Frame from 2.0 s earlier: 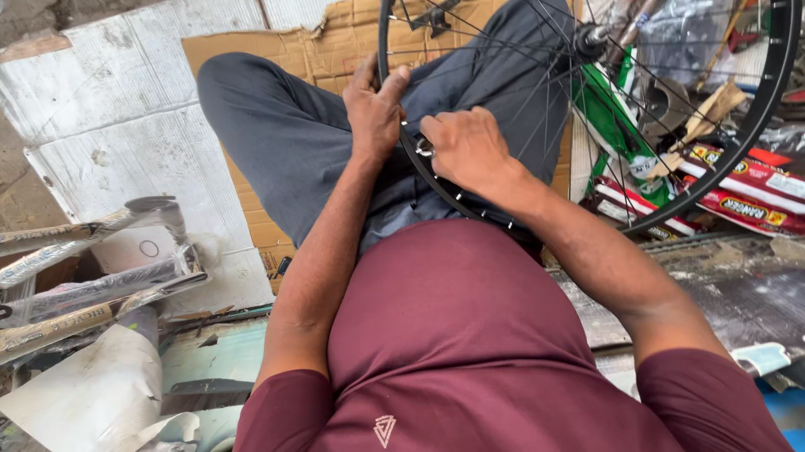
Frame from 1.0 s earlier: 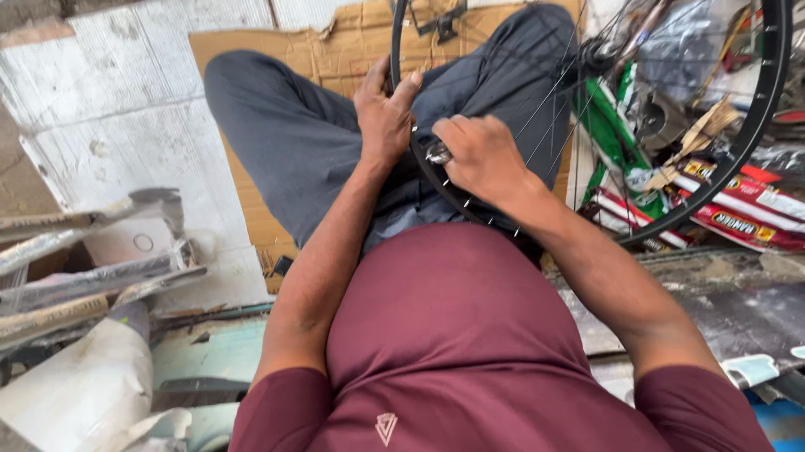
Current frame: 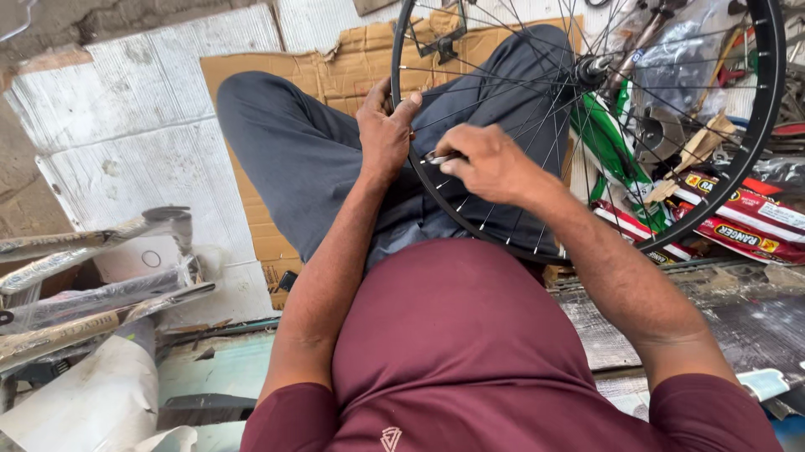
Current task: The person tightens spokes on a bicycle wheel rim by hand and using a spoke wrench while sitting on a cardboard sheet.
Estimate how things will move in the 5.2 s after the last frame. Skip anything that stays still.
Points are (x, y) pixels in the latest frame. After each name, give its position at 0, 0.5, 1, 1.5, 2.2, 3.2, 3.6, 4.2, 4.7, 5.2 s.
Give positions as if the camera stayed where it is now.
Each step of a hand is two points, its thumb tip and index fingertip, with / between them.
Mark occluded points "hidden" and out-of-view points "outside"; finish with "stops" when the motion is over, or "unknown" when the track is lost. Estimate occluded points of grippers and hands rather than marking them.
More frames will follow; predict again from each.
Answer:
black spoked bicycle wheel: (589, 73) (590, 67) (594, 66) (587, 66) (586, 72) (587, 82) (578, 85) (571, 86) (561, 94) (566, 90)
round silver spoke wrench: (438, 158) (435, 161) (434, 161) (433, 159) (436, 162) (432, 169) (439, 172) (425, 151) stops
left hand: (416, 90)/(405, 74) (415, 89)/(405, 67) (417, 91)/(407, 67) (411, 95)/(403, 73) (414, 98)/(402, 74) (417, 98)/(405, 79) (411, 94)/(403, 78) (411, 89)/(405, 94) (409, 96)/(407, 98) (408, 89)/(381, 73)
right hand: (442, 160)/(443, 148) (438, 160)/(437, 144) (443, 164)/(441, 149) (437, 154)/(428, 144) (445, 170)/(438, 149) (439, 168)/(439, 159) (442, 192)/(449, 176) (426, 163)/(429, 155) (434, 165)/(426, 146) (422, 145)/(423, 139)

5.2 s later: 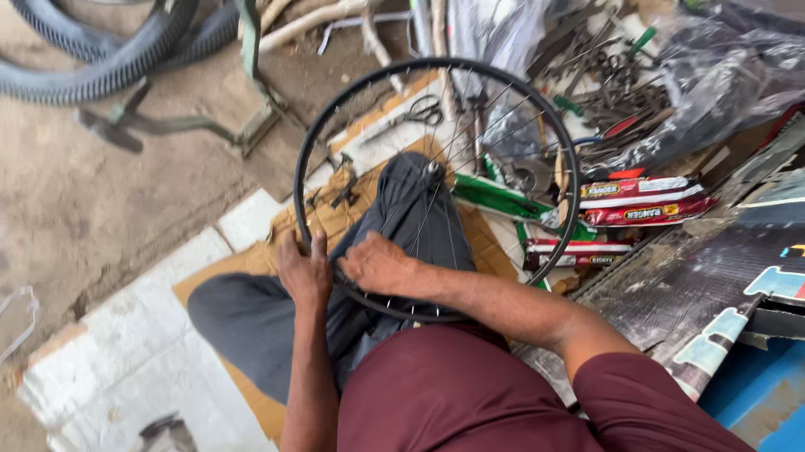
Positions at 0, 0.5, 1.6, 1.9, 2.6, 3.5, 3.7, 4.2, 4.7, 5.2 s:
round silver spoke wrench: (350, 273) (346, 275) (366, 283) (363, 278) (366, 279) (352, 278) (361, 280) (361, 284) (363, 286) (361, 280)
left hand: (319, 232)/(296, 229) (310, 226)/(306, 237) (325, 235)/(323, 229) (324, 235)/(321, 223) (325, 234)/(316, 220) (322, 233)/(312, 221) (323, 233)/(315, 219) (320, 236)/(312, 224) stops
right hand: (350, 266)/(350, 261) (356, 278)/(346, 268) (374, 275)/(371, 270) (372, 281)/(357, 270) (381, 290)/(364, 275) (365, 285)/(361, 274) (372, 271)/(370, 268) (372, 274)/(368, 269) (376, 285)/(372, 276) (374, 293)/(357, 274)

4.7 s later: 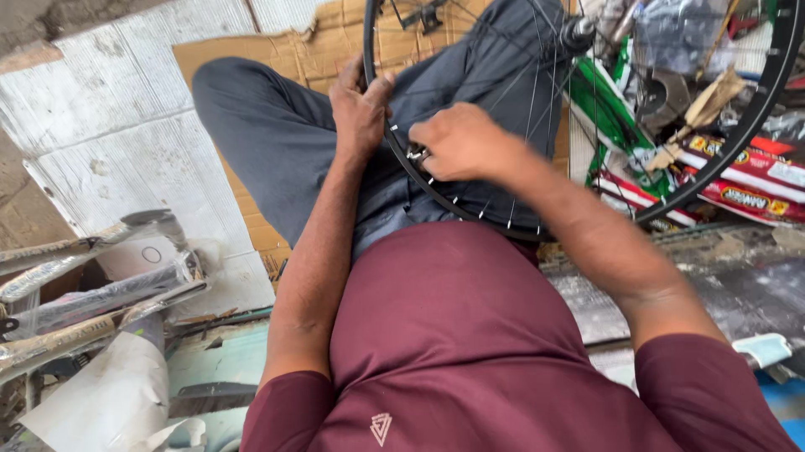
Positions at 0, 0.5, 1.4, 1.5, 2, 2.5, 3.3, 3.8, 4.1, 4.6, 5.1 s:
round silver spoke wrench: (418, 154) (422, 147) (440, 139) (457, 115) (428, 140) (434, 144) (430, 152) (442, 141) (442, 149) (459, 136) (424, 148)
left hand: (387, 75)/(379, 53) (392, 73)/(381, 52) (399, 62)/(394, 42) (400, 66)/(392, 42) (400, 73)/(397, 61) (404, 71)/(394, 48) (401, 73)/(392, 48) (403, 71)/(393, 48) (392, 61)/(389, 67) stops
right hand: (433, 159)/(432, 147) (432, 168)/(420, 138) (447, 151)/(450, 141) (467, 132)/(471, 119) (439, 142)/(426, 133) (442, 158)/(434, 152) (422, 139)/(429, 141) (448, 153)/(445, 140) (449, 165)/(447, 153) (454, 147)/(459, 135) (423, 144)/(424, 141)

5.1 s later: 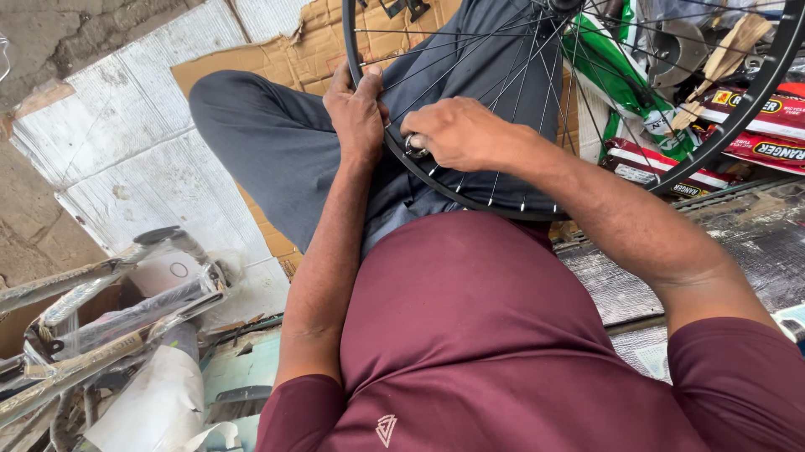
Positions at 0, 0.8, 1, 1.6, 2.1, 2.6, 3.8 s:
black spoked bicycle wheel: (565, 6) (573, 2) (569, 3) outside outside (565, 0) (541, 3)
round silver spoke wrench: (416, 144) (424, 149) (427, 151) (424, 150) (433, 134) (428, 138) (454, 137)
left hand: (374, 66)/(376, 69) (383, 65)/(374, 50) (383, 65)/(374, 49) (380, 65)/(371, 48) (377, 66)/(366, 45) (380, 66)/(365, 44) (376, 84)/(378, 86)
right hand: (415, 140)/(416, 137) (436, 167)/(432, 150) (445, 149)/(438, 138) (436, 156)/(436, 141) (433, 144)/(443, 129) (426, 149)/(438, 133) (467, 135)/(470, 131)

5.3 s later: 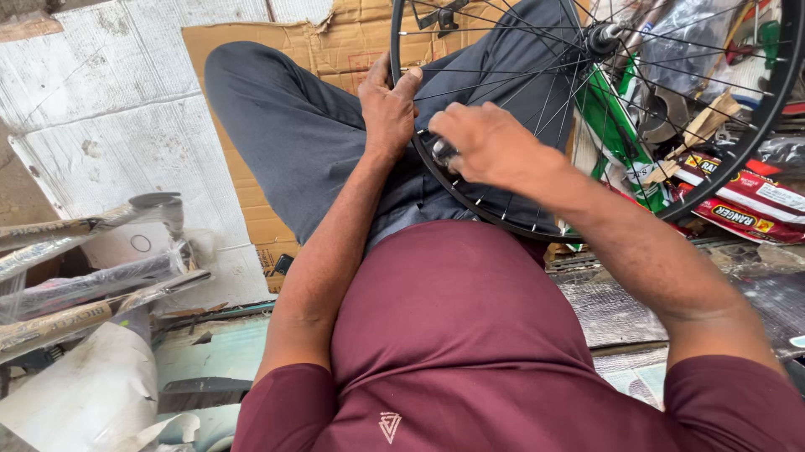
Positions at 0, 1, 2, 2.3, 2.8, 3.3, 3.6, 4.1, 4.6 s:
left hand: (416, 70)/(410, 49) (419, 68)/(416, 52) (415, 73)/(407, 55) (413, 75)/(408, 59) (416, 67)/(405, 45) (415, 70)/(405, 53) (418, 73)/(403, 47) (414, 73)/(402, 58) (412, 76)/(404, 67)
right hand: (454, 164)/(443, 134) (462, 159)/(450, 144) (449, 156)/(446, 151) (448, 150)/(453, 136) (437, 137)/(436, 123) (446, 146)/(445, 136) (445, 168)/(433, 133) (442, 145)/(440, 135) (440, 160)/(429, 125)

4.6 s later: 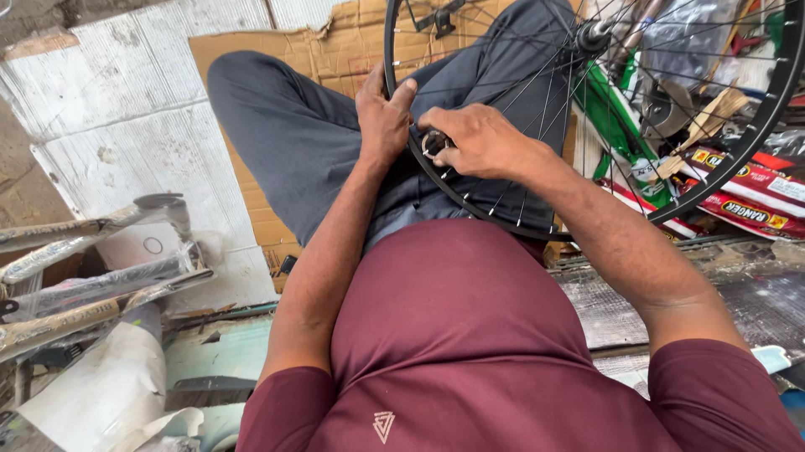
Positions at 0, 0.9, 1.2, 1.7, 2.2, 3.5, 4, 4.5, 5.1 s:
left hand: (412, 79)/(404, 70) (416, 78)/(406, 59) (418, 78)/(405, 54) (407, 59)/(403, 44) (407, 61)/(406, 68) (419, 67)/(411, 47) (418, 70)/(407, 38) (419, 70)/(408, 38) (414, 73)/(403, 48)
right hand: (440, 160)/(429, 126) (451, 151)/(444, 142) (439, 160)/(426, 131) (444, 165)/(438, 150) (450, 135)/(444, 132) (457, 154)/(454, 146) (439, 151)/(447, 152) (444, 156)/(434, 134) (445, 145)/(445, 145)

